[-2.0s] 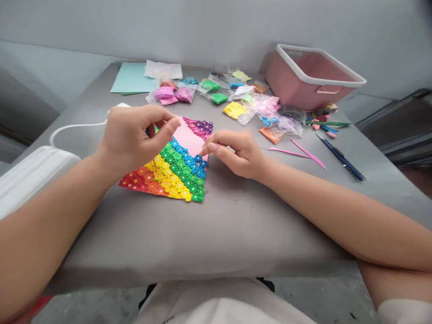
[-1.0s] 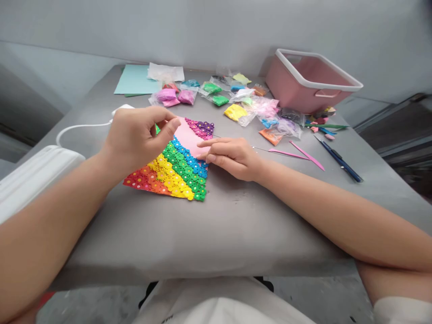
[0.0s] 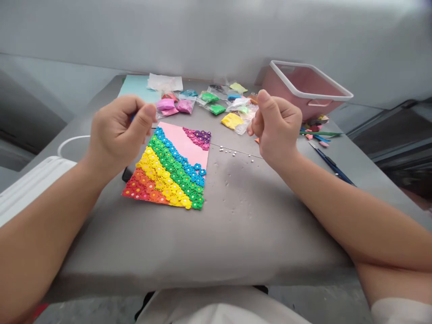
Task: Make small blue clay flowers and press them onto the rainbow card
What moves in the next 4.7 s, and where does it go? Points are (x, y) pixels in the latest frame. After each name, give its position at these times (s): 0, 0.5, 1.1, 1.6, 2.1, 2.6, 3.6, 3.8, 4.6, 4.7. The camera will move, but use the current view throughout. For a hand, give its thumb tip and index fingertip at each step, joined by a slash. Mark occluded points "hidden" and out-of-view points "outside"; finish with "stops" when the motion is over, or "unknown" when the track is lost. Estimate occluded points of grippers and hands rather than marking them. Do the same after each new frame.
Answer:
rainbow flower card: (171, 167) (171, 167) (167, 158) (162, 150) (168, 156) stops
blue clay lump: (134, 117) (156, 120) (205, 178) (191, 158) (226, 160) (240, 206) (230, 187) (231, 187) (234, 195) (235, 195)
left hand: (154, 109)/(152, 126) (182, 140)/(164, 122) (202, 197)/(211, 181) (195, 182)/(197, 160) (244, 156)/(232, 176) (253, 210)/(249, 203) (247, 196)/(240, 191) (252, 194)/(241, 192) (253, 206)/(243, 201) (253, 206)/(243, 201)
right hand: (262, 86)/(262, 127) (291, 82)/(290, 96) (303, 79)/(305, 84) (302, 88)/(306, 93) (251, 151)/(248, 152) (256, 157)/(252, 160) (237, 165)/(232, 164) (235, 171)/(237, 175) (233, 176)/(237, 181) (234, 176)/(236, 180)

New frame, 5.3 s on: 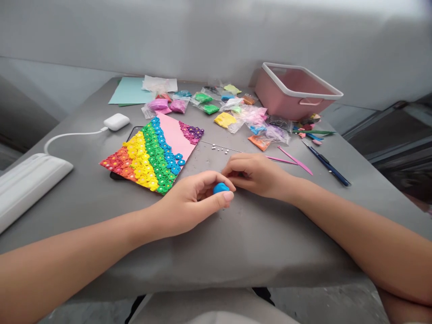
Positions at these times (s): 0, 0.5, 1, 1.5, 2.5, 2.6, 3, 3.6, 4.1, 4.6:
blue clay lump: (221, 189) (210, 168) (211, 162) (222, 167) (218, 162) (218, 161) (201, 148) (200, 147) (206, 163) hidden
small blue clay flower with silver bead: hidden (218, 188) (222, 184) (222, 184) (222, 184) (222, 184) (222, 184) (222, 184) (219, 177) hidden
left hand: (238, 194)/(232, 194) (221, 174)/(219, 166) (220, 163)/(217, 158) (233, 160)/(231, 165) (222, 152)/(224, 160) (223, 152)/(223, 162) (207, 147)/(205, 145) (207, 145)/(211, 142) (220, 160)/(218, 155) (219, 156)/(213, 173)
right hand: (224, 178)/(225, 184) (221, 190)/(215, 190) (225, 173)/(219, 173) (224, 169)/(219, 166) (230, 153)/(223, 157) (229, 154)/(224, 158) (225, 154)/(224, 156) (222, 162)/(224, 162) (220, 178)/(216, 177) (219, 189)/(220, 189)

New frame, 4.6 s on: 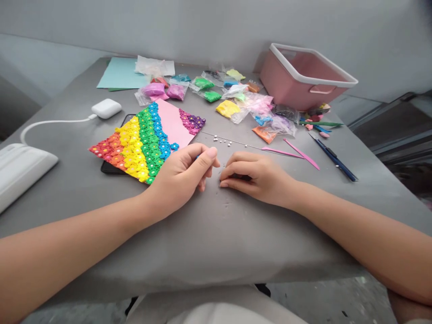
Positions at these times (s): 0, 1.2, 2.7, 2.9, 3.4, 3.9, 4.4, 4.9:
blue clay lump: hidden (203, 159) (227, 170) (226, 173) (231, 178) (229, 172) (215, 171) (210, 163)
left hand: (224, 149)/(216, 167) (205, 141)/(213, 157) (246, 176)/(230, 164) (245, 179)/(233, 167) (239, 171)/(238, 173) (241, 175)/(233, 171) (229, 149)/(224, 166) (223, 143)/(221, 161)
right hand: (222, 185)/(222, 184) (225, 181)/(218, 179) (232, 178)/(228, 173) (234, 178)/(229, 181) (243, 168)/(239, 172) (236, 175)/(234, 176) (237, 165)/(236, 173) (230, 182)/(231, 185)

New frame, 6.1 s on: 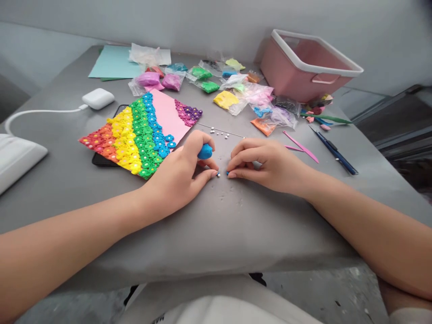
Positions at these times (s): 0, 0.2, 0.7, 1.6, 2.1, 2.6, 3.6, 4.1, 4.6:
blue clay lump: (205, 151) (205, 151) (202, 148) (221, 165) (220, 165) (227, 165) (221, 165) (219, 168) (215, 164)
left hand: (215, 172)/(212, 155) (214, 174)/(210, 155) (215, 176)/(209, 152) (235, 163)/(222, 184) (233, 168)/(236, 164) (232, 167)/(238, 167) (235, 166)/(237, 169) (238, 169)/(234, 174) (235, 164)/(233, 161)
right hand: (229, 174)/(226, 174) (226, 173)/(224, 175) (224, 173)/(218, 175) (227, 175)/(219, 162) (234, 170)/(231, 172) (232, 178)/(231, 169) (234, 172)/(224, 170) (236, 167)/(240, 169) (237, 149)/(230, 153)

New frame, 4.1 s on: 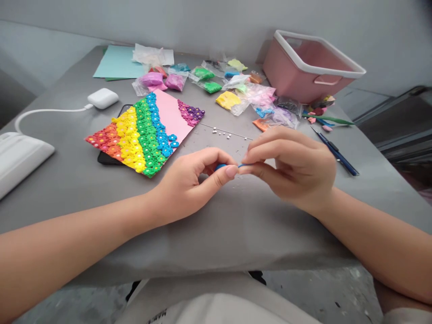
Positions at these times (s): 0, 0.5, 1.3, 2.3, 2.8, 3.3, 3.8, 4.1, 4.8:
blue clay lump: (222, 167) (218, 164) (208, 151) (213, 154) (211, 153) (209, 151) (208, 151) (207, 150) (225, 169)
left hand: (241, 169)/(237, 174) (237, 164)/(236, 161) (227, 172)/(218, 154) (214, 172)/(222, 154) (214, 172)/(219, 153) (215, 173)/(219, 152) (216, 174)/(218, 153) (219, 171)/(216, 151) (244, 168)/(241, 177)
right hand: (239, 167)/(242, 169) (240, 149)/(233, 153) (236, 157)/(236, 158) (229, 171)/(223, 170) (232, 176)/(230, 172) (228, 173)/(224, 174) (228, 175)/(224, 173) (230, 170)/(223, 174) (233, 174)/(224, 171)

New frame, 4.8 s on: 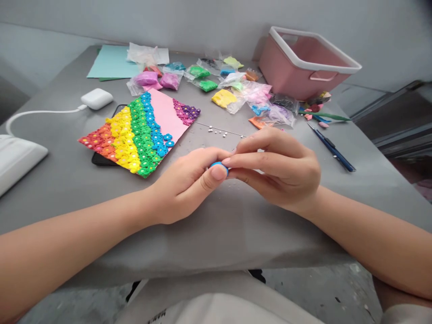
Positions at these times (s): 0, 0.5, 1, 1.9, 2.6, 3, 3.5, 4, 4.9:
blue clay lump: (218, 167) (217, 168) (222, 166) (197, 152) hidden hidden hidden hidden hidden
left hand: (236, 166)/(235, 175) (224, 153)/(224, 155) (230, 161)/(220, 154) (216, 148)/(209, 147) (213, 172)/(223, 168) (213, 173)/(225, 168) (213, 175)/(223, 164) (213, 172)/(221, 166) (213, 175)/(221, 166)
right hand: (227, 172)/(217, 169) (226, 168)/(218, 171) (243, 145)/(237, 153) (236, 151)/(231, 154) (234, 163)/(236, 169) (230, 171)/(232, 174) (230, 177)/(225, 175) (235, 178)/(232, 178) (225, 170)/(220, 175)

